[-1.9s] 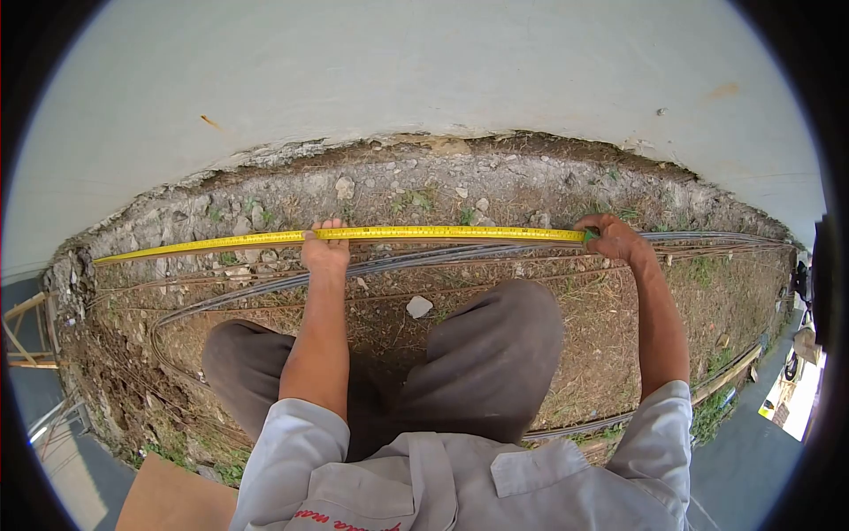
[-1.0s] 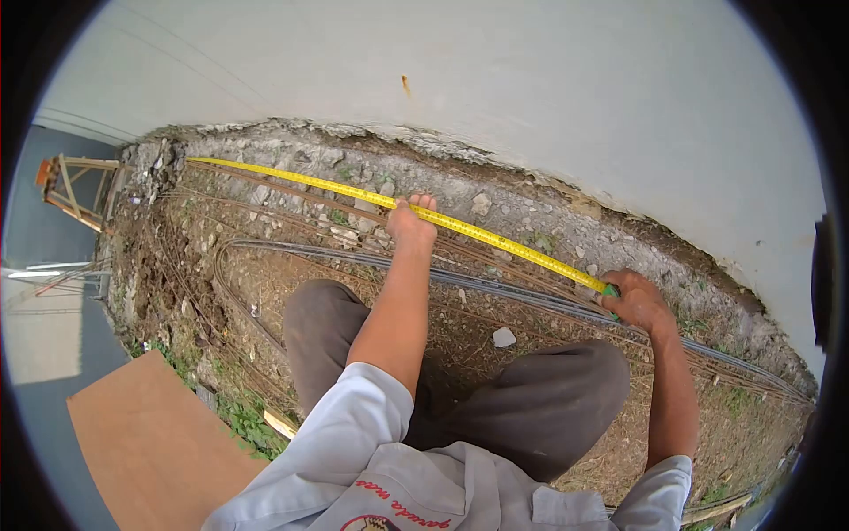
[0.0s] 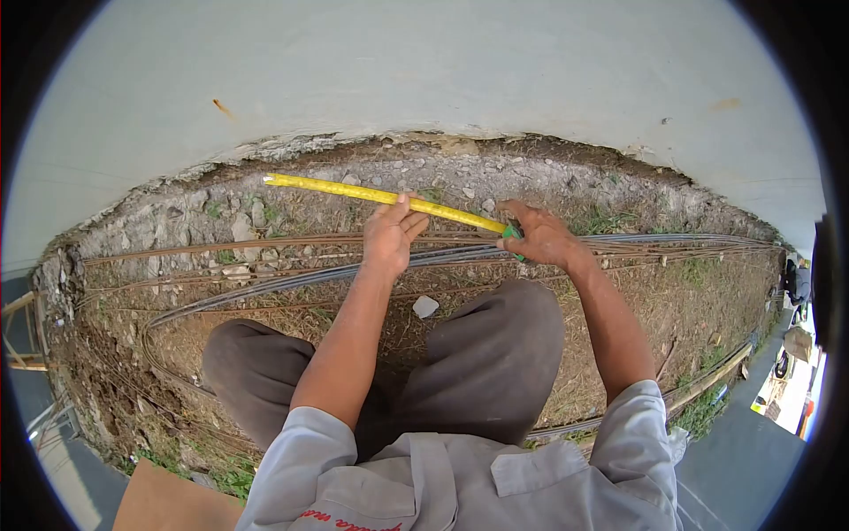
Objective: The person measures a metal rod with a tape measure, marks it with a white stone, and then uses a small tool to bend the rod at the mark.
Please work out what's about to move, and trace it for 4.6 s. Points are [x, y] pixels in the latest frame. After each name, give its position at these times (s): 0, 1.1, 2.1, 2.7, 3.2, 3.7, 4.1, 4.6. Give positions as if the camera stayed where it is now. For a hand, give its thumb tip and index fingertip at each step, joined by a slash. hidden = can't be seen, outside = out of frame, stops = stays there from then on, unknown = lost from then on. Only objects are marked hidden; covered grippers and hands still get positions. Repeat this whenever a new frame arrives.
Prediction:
green tape measure with yellow blade: [512, 234] [551, 314] stops
flat white stone: [424, 307] [418, 305] [485, 258] [469, 232] [466, 248] [477, 266] hidden hidden
left hand: [404, 196]/[413, 196] [431, 243]/[420, 235] [435, 233]/[418, 237] [436, 241]/[418, 245] [434, 243]/[416, 242] [435, 244]/[417, 239] [437, 244]/[423, 242] [440, 232]/[426, 237]
right hand: [506, 246]/[507, 208] [425, 325]/[413, 306] [489, 258]/[486, 255] [466, 235]/[475, 232] [459, 254]/[469, 249] [474, 263]/[482, 259] [535, 313]/[532, 315] [556, 314]/[555, 317]

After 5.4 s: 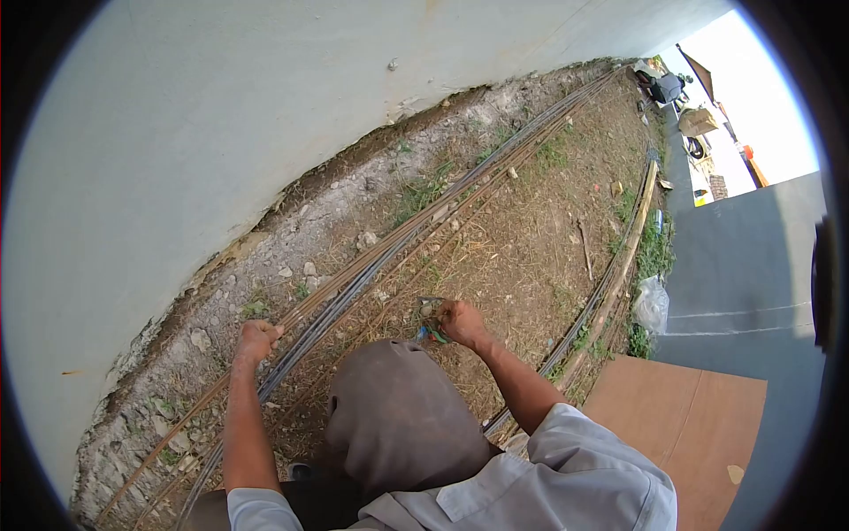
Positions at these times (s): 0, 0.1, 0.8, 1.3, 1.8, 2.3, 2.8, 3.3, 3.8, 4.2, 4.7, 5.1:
green tape measure with yellow blade: [434, 320] [434, 320] [434, 320] [434, 320] [421, 314] [426, 311] [443, 276] hidden hidden hidden hidden [757, 109]
flat white stone: hidden hidden hidden hidden hidden hidden hidden hidden hidden [804, 213] [778, 163] [762, 140]
left hand: [282, 327]/[274, 341] [283, 328]/[275, 342] [285, 335]/[277, 338] [279, 330]/[271, 333] [274, 303]/[267, 312] [268, 290]/[263, 298] [331, 331]/[335, 325] unknown
right hand: [440, 319]/[441, 314] [437, 321]/[439, 311] [431, 332]/[432, 310] [436, 335]/[433, 315] [428, 331]/[429, 307] [436, 336]/[427, 311] [453, 302]/[440, 237] unknown

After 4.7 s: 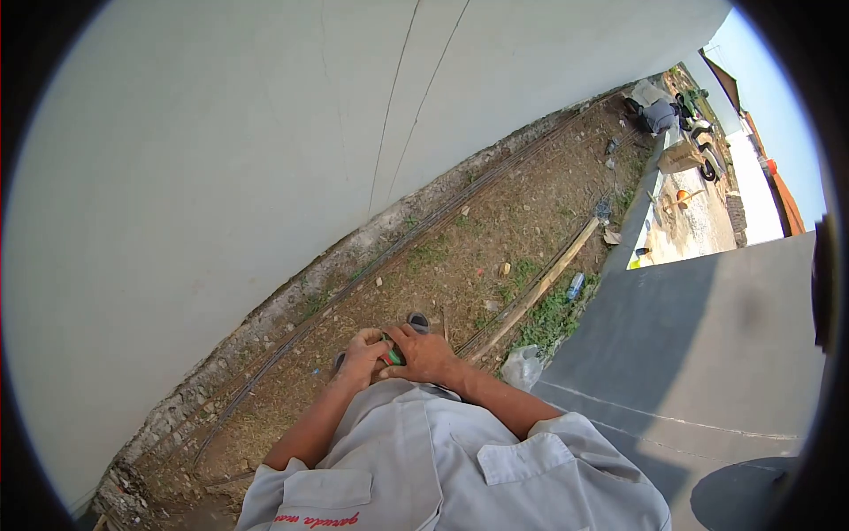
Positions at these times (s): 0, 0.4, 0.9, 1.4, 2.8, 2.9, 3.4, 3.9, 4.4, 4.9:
green tape measure with yellow blade: [394, 353] [468, 285] [503, 220] [508, 182] [513, 183] [508, 191] [596, 105] [593, 134] [604, 129] [622, 109]
flat white stone: [460, 340] [508, 297] hidden hidden hidden hidden hidden hidden hidden hidden
left hand: [389, 343]/[384, 335] [459, 275]/[447, 272] [493, 214]/[482, 215] [502, 176]/[489, 181] [460, 204]/[465, 204] [478, 199]/[483, 197] [445, 216]/[449, 214] [545, 156]/[544, 154] [544, 162]/[543, 163] [537, 164]/[538, 164]
right hand: [388, 376]/[390, 331] [504, 301]/[494, 288] [515, 222]/[515, 203] [510, 183]/[493, 165] [514, 188]/[505, 186] [510, 195]/[501, 194] [591, 113]/[579, 109] [594, 140]/[587, 138] [604, 133]/[593, 131] [620, 116]/[609, 111]

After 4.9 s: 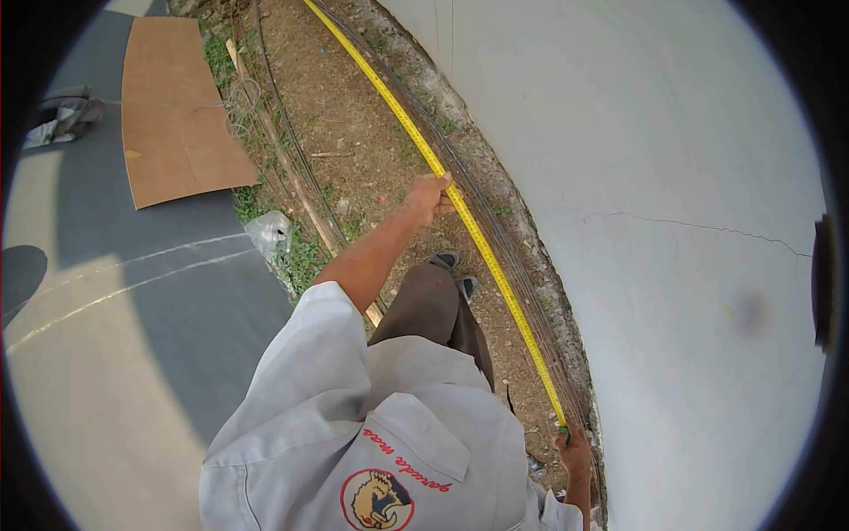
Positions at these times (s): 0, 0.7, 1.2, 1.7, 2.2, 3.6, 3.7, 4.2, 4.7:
green tape measure with yellow blade: [564, 433] [545, 379] [519, 296] [512, 286] [509, 286] [518, 283] [518, 285] [529, 296] [541, 312]
left hand: [448, 177]/[452, 186] [459, 180]/[462, 185] [454, 157]/[453, 161] [447, 157]/[447, 161] [451, 159]/[450, 161] [455, 160]/[452, 163] [454, 159]/[451, 161] [452, 157]/[450, 158] [450, 154]/[447, 155]
right hand: [556, 441]/[569, 421] [538, 389]/[546, 375] [518, 309]/[522, 301] [516, 298]/[520, 292] [509, 292]/[516, 287] [512, 290]/[520, 285] [512, 291]/[521, 286] [524, 298]/[535, 298] [537, 314]/[548, 316]

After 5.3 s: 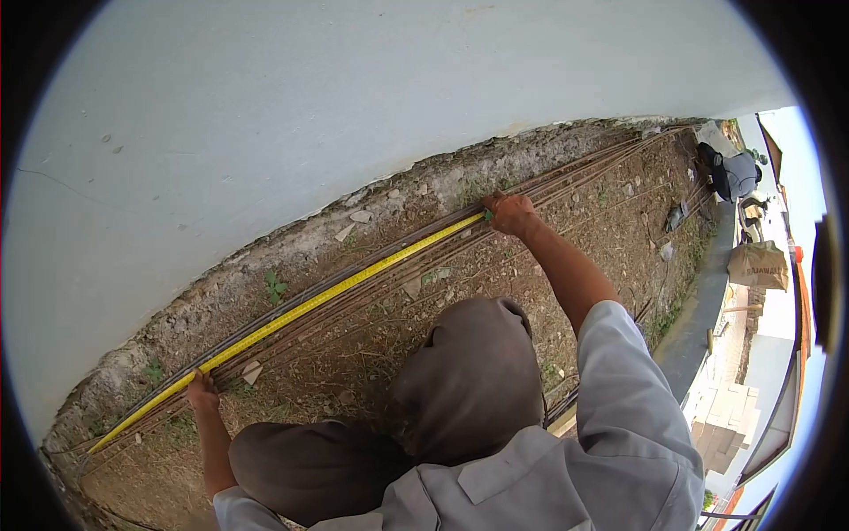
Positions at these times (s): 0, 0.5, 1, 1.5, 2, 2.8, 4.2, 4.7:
flat white stone: hidden hidden hidden [477, 252] [461, 241] [464, 248] [461, 221] [447, 216]
left hand: [193, 367]/[197, 369] [193, 369]/[197, 370] [193, 370]/[198, 370] [193, 368]/[198, 370] [193, 367]/[197, 368] [193, 369]/[197, 370] [201, 383]/[206, 378] [214, 402]/[219, 399]
right hand: [494, 218]/[487, 200] [495, 219]/[489, 203] [491, 243]/[492, 221] [472, 252]/[474, 242] [464, 250]/[463, 233] [469, 253]/[463, 238] [464, 226]/[463, 216] [446, 218]/[448, 210]

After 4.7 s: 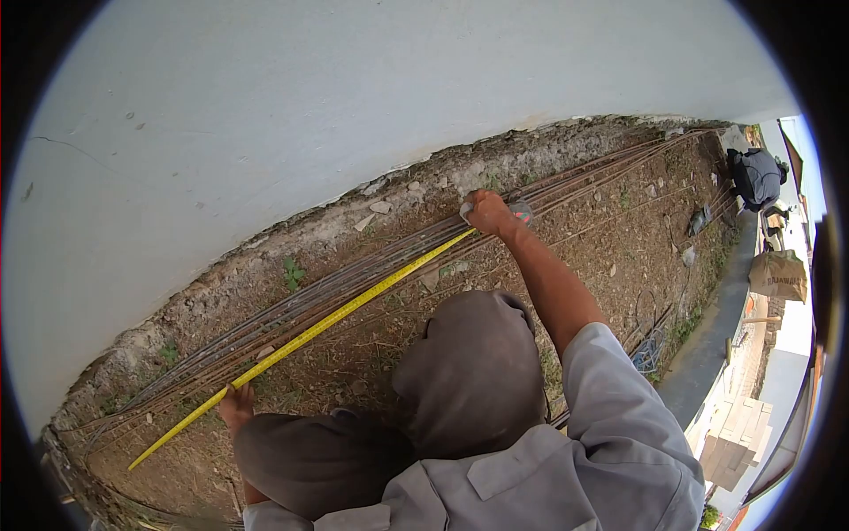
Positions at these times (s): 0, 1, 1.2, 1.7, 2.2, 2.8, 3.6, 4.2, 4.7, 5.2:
green tape measure with yellow blade: [519, 214] [506, 216] [500, 216] [497, 243] [494, 246] [455, 282] [450, 306] [432, 329] hidden hidden
flat white stone: [467, 210] hidden hidden hidden hidden hidden hidden hidden [527, 297] hidden
left hand: [226, 385]/[232, 383] [199, 378]/[202, 372] [173, 395]/[176, 388] [162, 415]/[163, 410] [171, 424]/[173, 422] [205, 403]/[209, 401] [239, 370]/[249, 364] [279, 368]/[285, 352] [275, 350]/[276, 347] [338, 318]/[327, 307]
right hand: [465, 211]/[467, 204] [506, 227]/[498, 198] [501, 222]/[492, 199] [498, 253]/[489, 229] [501, 257]/[491, 228] [461, 295]/[457, 262] [460, 311]/[454, 290] [478, 324]/[474, 305] [507, 323]/[514, 306] [495, 251]/[496, 244]

